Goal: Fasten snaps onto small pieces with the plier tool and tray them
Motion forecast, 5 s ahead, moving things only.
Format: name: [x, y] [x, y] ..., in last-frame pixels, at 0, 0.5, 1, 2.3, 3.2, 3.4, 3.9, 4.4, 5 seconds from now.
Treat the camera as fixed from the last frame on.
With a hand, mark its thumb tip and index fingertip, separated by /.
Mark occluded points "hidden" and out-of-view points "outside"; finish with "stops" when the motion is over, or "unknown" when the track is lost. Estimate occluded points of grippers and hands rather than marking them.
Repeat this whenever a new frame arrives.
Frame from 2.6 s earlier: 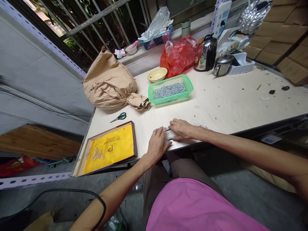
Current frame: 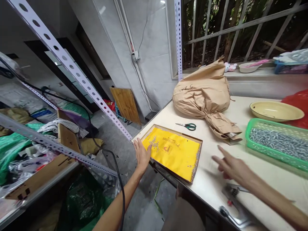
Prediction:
silver snap pliers: [241, 209] [241, 209] [241, 209] [241, 209] [241, 209] [241, 209] [250, 201] [259, 201] [263, 204]
shallow yellow cardboard tray: [171, 151] [169, 151] [171, 148] [174, 150] [174, 151] [175, 151] [177, 144] stops
left hand: [151, 144]/[140, 137] [141, 151]/[136, 138] [145, 149]/[141, 136] [150, 147]/[150, 137] [169, 136]/[173, 135] [170, 138]/[171, 140] [173, 136]/[172, 136] [255, 207]/[240, 200] [267, 219]/[245, 212]
right hand: [216, 156]/[219, 147] [199, 155]/[203, 142] [202, 156]/[207, 142] [205, 157]/[210, 144] [206, 159]/[210, 146] [205, 159]/[210, 146] [289, 228]/[276, 219] outside/[295, 230] outside

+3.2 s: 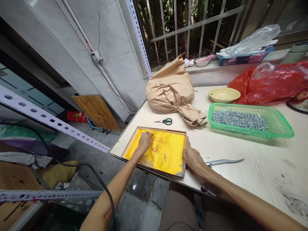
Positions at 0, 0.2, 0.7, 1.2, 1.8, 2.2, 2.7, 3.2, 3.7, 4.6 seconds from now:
silver snap pliers: [212, 178] [212, 178] [220, 174] [225, 171] [228, 172] [229, 172] [229, 172] [229, 172] [229, 173] [234, 174]
shallow yellow cardboard tray: [156, 151] [158, 151] [157, 144] stops
left hand: [150, 138]/[154, 135] [151, 140]/[153, 141] [153, 137]/[153, 138] [225, 179]/[215, 177] [234, 184]/[220, 185] [228, 183]/[219, 187] [229, 185]/[220, 187] [229, 186]/[220, 188] [232, 186]/[221, 188] [233, 179]/[227, 174]
right hand: [185, 151]/[186, 137] [184, 151]/[186, 137] [247, 185]/[240, 181] [257, 183]/[251, 184] [262, 188]/[255, 186] [263, 187]/[256, 186] [265, 188]/[257, 188] [265, 188]/[257, 188] [246, 186]/[239, 157] [244, 182]/[232, 158]

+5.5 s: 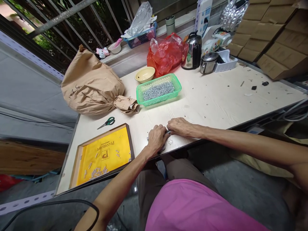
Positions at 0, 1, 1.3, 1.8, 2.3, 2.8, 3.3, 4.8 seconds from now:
silver snap pliers: [168, 134] [157, 145] [158, 141] [155, 145] [155, 145] [157, 141] stops
left hand: [169, 135]/[166, 133] [187, 154]/[182, 140] [163, 173]/[165, 166] [113, 157]/[118, 154] [117, 152]/[119, 153] [145, 150]/[147, 152] [152, 147]/[151, 150] [156, 149]/[153, 155]
right hand: [172, 133]/[172, 131] [158, 137]/[158, 136] [153, 153]/[155, 153] [139, 104]/[140, 105] [153, 121]/[153, 120] [168, 145]/[169, 143] [170, 145]/[169, 143] [169, 143]/[161, 129]

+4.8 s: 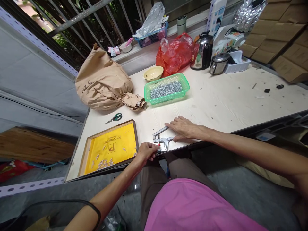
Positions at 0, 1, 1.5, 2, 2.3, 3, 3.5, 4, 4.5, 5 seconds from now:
silver snap pliers: [163, 138] [173, 134] [172, 133] [160, 138] [161, 141] [163, 144] [161, 140] stops
left hand: [161, 146]/[158, 151] [173, 139]/[171, 133] [173, 139]/[171, 130] [190, 153]/[183, 140] [182, 171]/[181, 160] [125, 153]/[127, 153] [139, 147]/[140, 147] [158, 146]/[157, 148] [159, 147]/[155, 151] [159, 148]/[156, 152]
right hand: [174, 140]/[167, 127] [177, 137]/[177, 133] [176, 138]/[174, 129] [168, 123]/[169, 123] [156, 154]/[157, 154] [145, 93]/[144, 88] [172, 144]/[171, 143] [175, 141]/[175, 143] [174, 141]/[175, 144] [174, 144]/[166, 125]

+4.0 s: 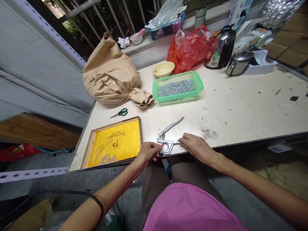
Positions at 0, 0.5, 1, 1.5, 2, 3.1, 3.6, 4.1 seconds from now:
silver snap pliers: [168, 140] [167, 140] [167, 141] [169, 140] [180, 135] [164, 136] stops
left hand: [163, 147]/[162, 149] [165, 149]/[160, 152] [164, 149]/[161, 153] [164, 146]/[163, 146] [178, 143]/[178, 131] [191, 149]/[187, 137] [145, 157]/[149, 153] [137, 145]/[140, 147]
right hand: [183, 143]/[182, 146] [182, 144]/[182, 146] [181, 147]/[173, 125] [182, 144]/[181, 137] [184, 143]/[182, 132] [172, 120]/[171, 120] [159, 150]/[160, 151] [167, 78]/[164, 72]

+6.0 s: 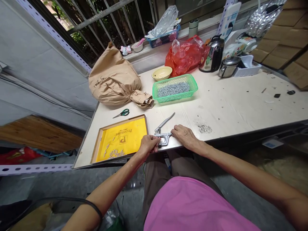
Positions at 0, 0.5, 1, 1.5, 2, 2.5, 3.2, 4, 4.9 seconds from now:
silver snap pliers: [164, 133] [163, 134] [163, 135] [163, 135] [163, 135] [170, 133] [171, 137] [160, 142] [161, 140]
left hand: [161, 139]/[159, 143] [162, 140]/[160, 146] [161, 143]/[161, 149] [160, 144]/[161, 148] [160, 143]/[160, 150] [173, 140]/[171, 129] [173, 141]/[171, 138] [187, 163]/[188, 153] [112, 141]/[113, 144]
right hand: [174, 134]/[174, 136] [174, 134]/[174, 136] [174, 135]/[175, 136] [174, 138]/[165, 122] [174, 137]/[172, 128] [175, 137]/[171, 130] [175, 137]/[177, 138] [162, 140]/[161, 140] [164, 87]/[163, 83]

